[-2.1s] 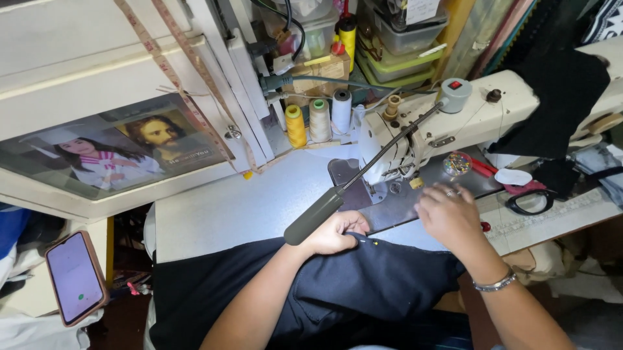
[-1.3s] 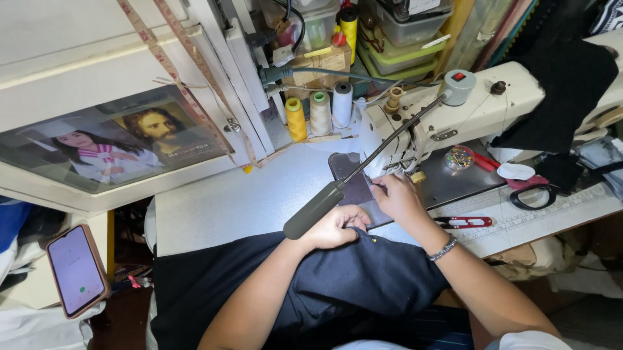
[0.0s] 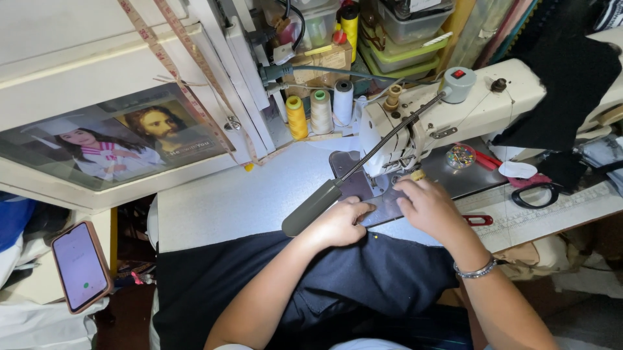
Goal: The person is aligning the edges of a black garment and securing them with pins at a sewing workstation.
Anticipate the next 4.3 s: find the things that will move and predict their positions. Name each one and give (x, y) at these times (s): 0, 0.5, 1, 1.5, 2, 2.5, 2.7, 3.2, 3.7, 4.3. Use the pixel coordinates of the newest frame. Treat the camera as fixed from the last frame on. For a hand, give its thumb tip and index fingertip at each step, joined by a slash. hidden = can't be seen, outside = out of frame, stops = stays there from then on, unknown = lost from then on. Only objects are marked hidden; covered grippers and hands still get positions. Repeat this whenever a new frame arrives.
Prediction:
black garment: (316, 284) (316, 284) (316, 284) (316, 284) (316, 284) (316, 284) (307, 282) (301, 298) (295, 323) (247, 293)
left hand: (358, 228)/(375, 209) (361, 228)/(374, 210) (365, 211)/(375, 197) (366, 209)/(372, 194) (366, 208)/(373, 194) (350, 197)/(356, 191) (330, 195)/(331, 192) (272, 269)/(268, 251) (224, 285)/(223, 279) (161, 166)/(135, 144)
right hand: (400, 200)/(396, 192) (388, 218)/(380, 204) (387, 216)/(381, 203) (386, 211)/(381, 197) (385, 203)/(381, 188) (392, 182)/(396, 178) (380, 232)/(378, 220) (397, 250)/(402, 244) (418, 288)/(413, 279) (350, 307)/(341, 291)

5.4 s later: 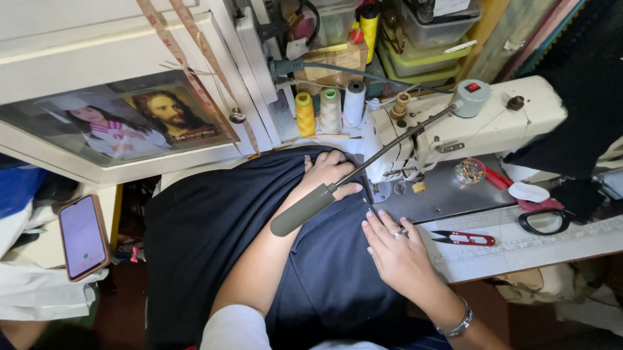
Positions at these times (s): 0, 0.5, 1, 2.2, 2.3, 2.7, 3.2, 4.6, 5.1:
black garment: (287, 248) (287, 244) (272, 261) (284, 251) (282, 248) (276, 243) (270, 236) (278, 242) (279, 239)
left hand: (358, 191)/(353, 175) (349, 185)/(355, 166) outside (285, 190)/(277, 178) (335, 209)/(331, 201) (368, 204)/(368, 188) (365, 205)/(365, 179) (367, 200)/(364, 177) (367, 197)/(364, 177)
right hand: (371, 247)/(364, 225) (374, 245)/(371, 219) (374, 245)/(371, 221) (370, 248)/(370, 222) (370, 250)/(369, 225) (367, 252)/(372, 222) (363, 246)/(372, 218) (363, 242)/(373, 216) (360, 237)/(371, 213)

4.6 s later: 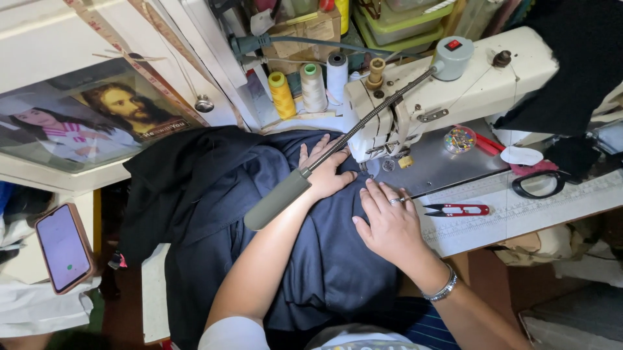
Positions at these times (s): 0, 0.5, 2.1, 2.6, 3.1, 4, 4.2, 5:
black garment: (268, 228) (268, 226) (266, 223) (266, 221) (266, 226) (269, 231) (269, 231) (276, 242)
left hand: (355, 176)/(351, 152) (355, 172)/(351, 152) (358, 171)/(347, 145) (357, 172)/(348, 140) (357, 173)/(351, 142) (286, 204)/(293, 191) (298, 205)/(294, 200) (286, 212)/(286, 199)

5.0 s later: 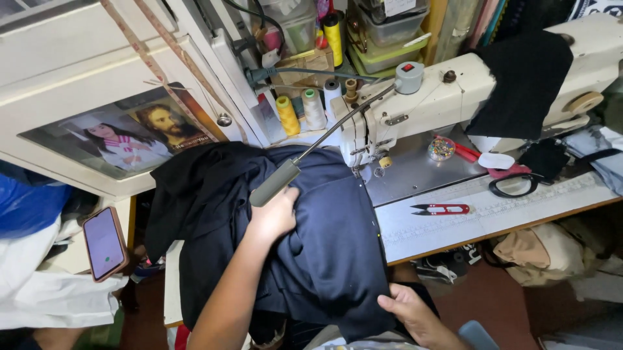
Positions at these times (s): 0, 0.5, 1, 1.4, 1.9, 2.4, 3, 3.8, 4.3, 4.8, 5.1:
black garment: (282, 233) (276, 234) (269, 231) (264, 229) (270, 227) (275, 232) (266, 233) stops
white-headed sewing pin: (361, 185) (361, 185) (361, 185) (361, 185) (361, 185) (361, 185) (361, 185) (361, 185) (357, 177) (434, 145) hidden
left hand: (291, 208)/(291, 197) (284, 184)/(288, 174) (355, 248)/(346, 246) (347, 242)/(350, 233) (364, 247)/(364, 250) (351, 235)/(348, 231) (335, 226)/(333, 209) (364, 226)/(362, 196) (365, 225)/(355, 189) stops
right hand: (379, 301)/(367, 297) (360, 304)/(366, 306) (347, 307)/(365, 306) (373, 212)/(368, 201) (372, 200)/(368, 201) (370, 208)/(363, 203) (371, 235)/(365, 225) (368, 191)/(367, 187) (359, 188)/(360, 186) (439, 154)/(443, 150) (433, 176)/(431, 165)

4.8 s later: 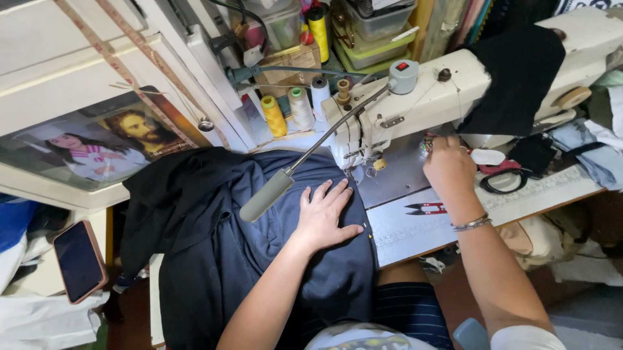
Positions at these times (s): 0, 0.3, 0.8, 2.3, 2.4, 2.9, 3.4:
right hand: (432, 154)/(436, 150) (429, 178)/(426, 167) (516, 145)/(537, 123) (517, 147)/(520, 142) (517, 147)/(516, 143) (518, 146)/(519, 142) (517, 151)/(526, 133)

